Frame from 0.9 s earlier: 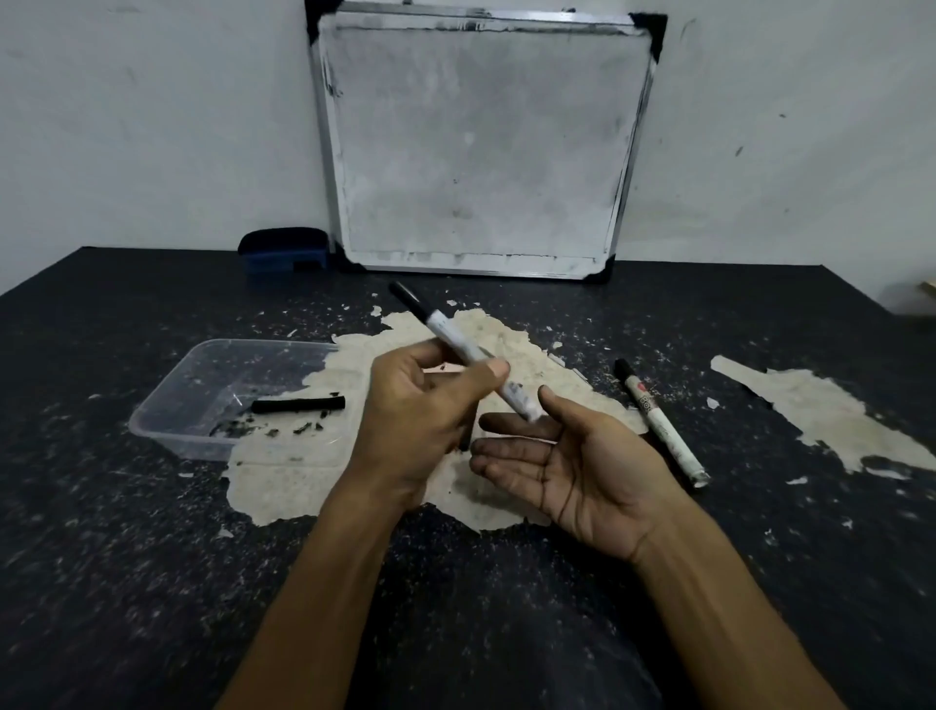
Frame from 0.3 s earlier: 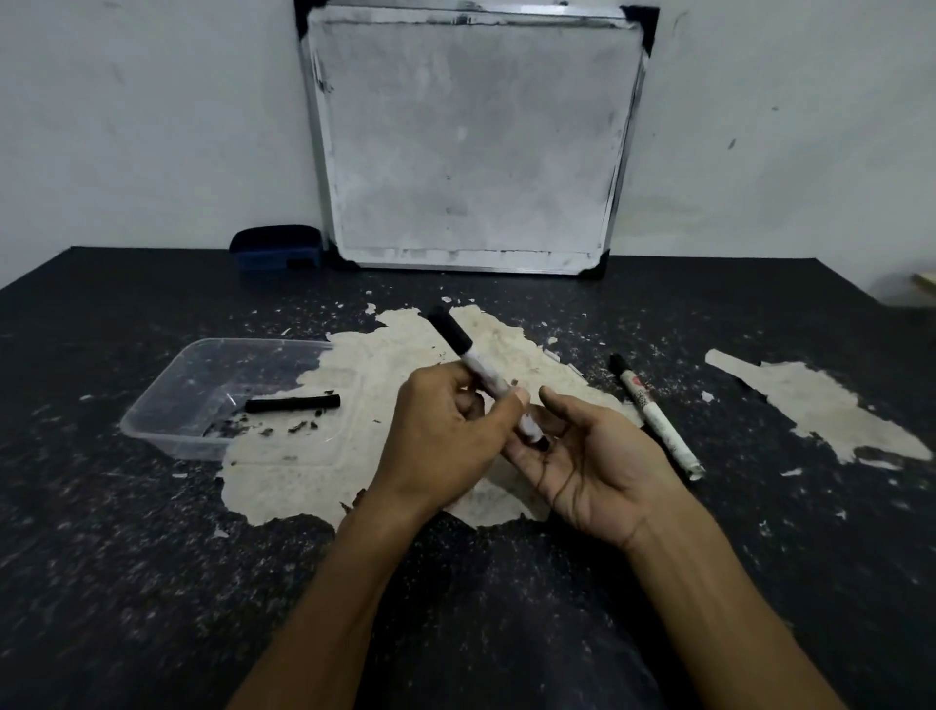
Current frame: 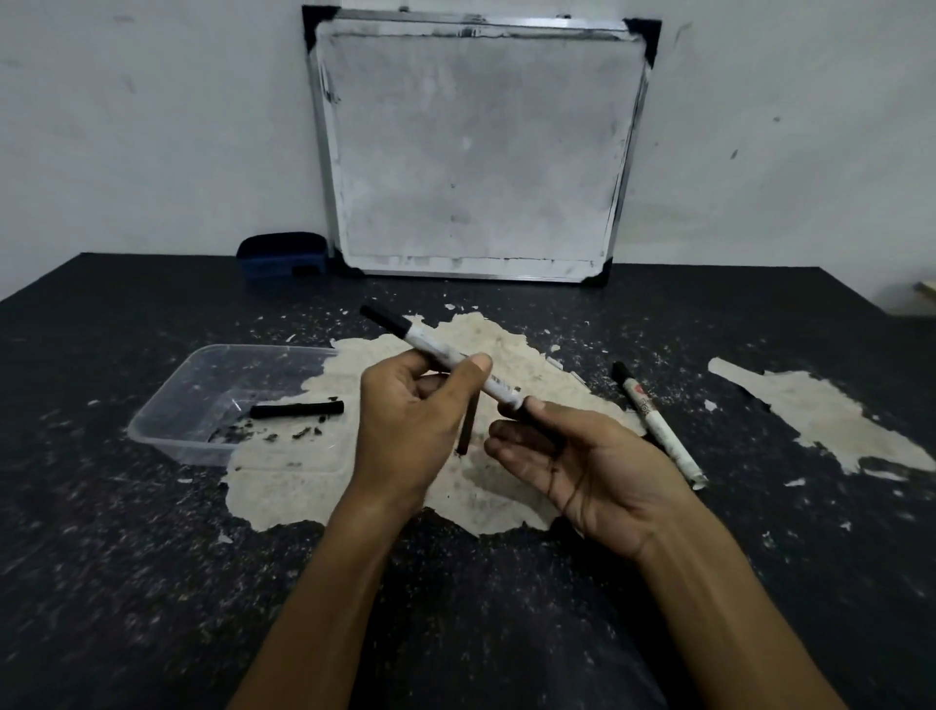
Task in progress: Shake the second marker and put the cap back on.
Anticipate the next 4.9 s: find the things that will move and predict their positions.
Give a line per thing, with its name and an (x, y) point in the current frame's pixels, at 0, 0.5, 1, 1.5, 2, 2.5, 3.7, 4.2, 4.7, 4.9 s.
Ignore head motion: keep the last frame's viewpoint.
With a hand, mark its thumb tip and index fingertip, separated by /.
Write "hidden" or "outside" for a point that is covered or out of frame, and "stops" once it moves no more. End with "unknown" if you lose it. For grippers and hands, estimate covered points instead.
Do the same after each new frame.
white marker with black cap: (443, 353) (389, 338) (52, 298) outside (35, 341) (269, 329) (415, 349) (481, 357) (466, 359) (474, 365)
black ink core: (538, 422) (513, 406) (311, 369) (260, 426) (274, 426) stops
dark brown ink core: (468, 422) (468, 422) (468, 422) (468, 422) (468, 422) (468, 422) (516, 363) hidden hidden hidden
small black marker end cap: hidden hidden (573, 434) (573, 434) (573, 434) (573, 434) (573, 434) (573, 434) (573, 434) (579, 407)
left hand: (482, 354)/(485, 375) (429, 331)/(430, 355) (106, 272)/(97, 319) (9, 332)/outside (86, 317)/(78, 358) (304, 308)/(305, 343) (442, 328)/(453, 347) (487, 346)/(491, 357) (468, 346)/(482, 356) (472, 349)/(487, 363)
right hand: (522, 410)/(497, 414) (494, 403)/(473, 423) (300, 382)/(340, 414) (268, 416)/(268, 402) (307, 368)/(329, 360) (447, 430)/(486, 438) (544, 398)/(538, 375) (518, 368)/(515, 293) (575, 425)/(586, 403) (575, 416)/(578, 396)

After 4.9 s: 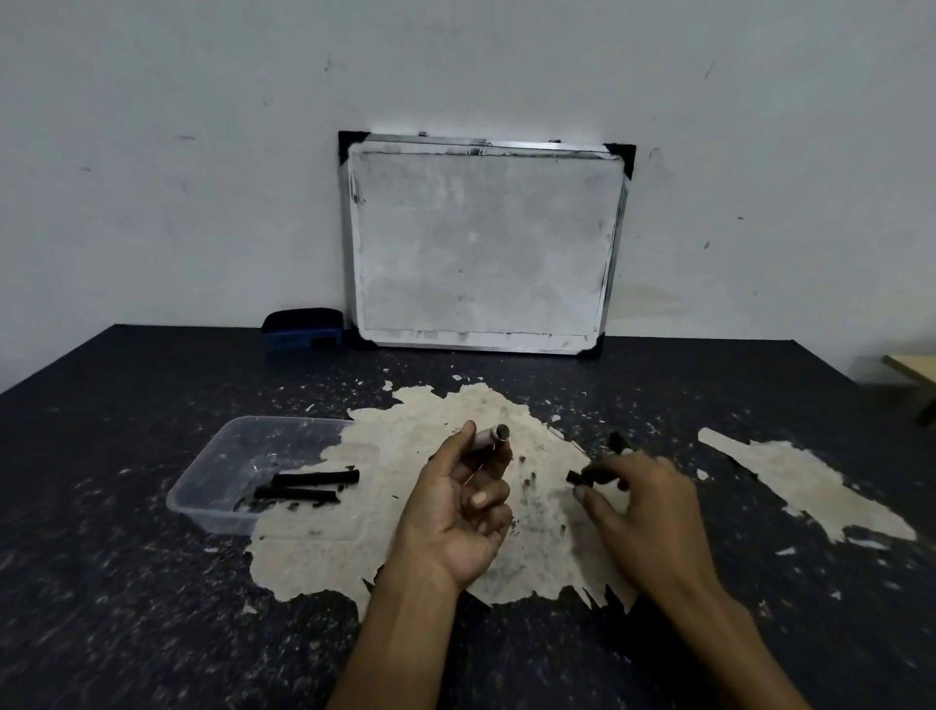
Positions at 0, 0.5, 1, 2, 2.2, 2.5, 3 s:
white marker with black cap: (486, 439) (480, 449) (492, 447) (597, 489) (603, 490) (608, 488) (619, 493)
small black marker end cap: (581, 477) (555, 462) (570, 483) (610, 546) (614, 544) (623, 544) (640, 544)
left hand: (483, 425)/(497, 438) (506, 435)/(519, 453) (523, 444)/(538, 467) (608, 478)/(590, 485) (622, 468)/(591, 478) (630, 464)/(598, 481) (630, 456)/(594, 497)
right hand: (577, 486)/(579, 467) (554, 476)/(552, 449) (551, 496)/(560, 480) (643, 505)/(650, 511) (641, 507)/(643, 506) (651, 510)/(646, 508) (662, 489)/(650, 489)

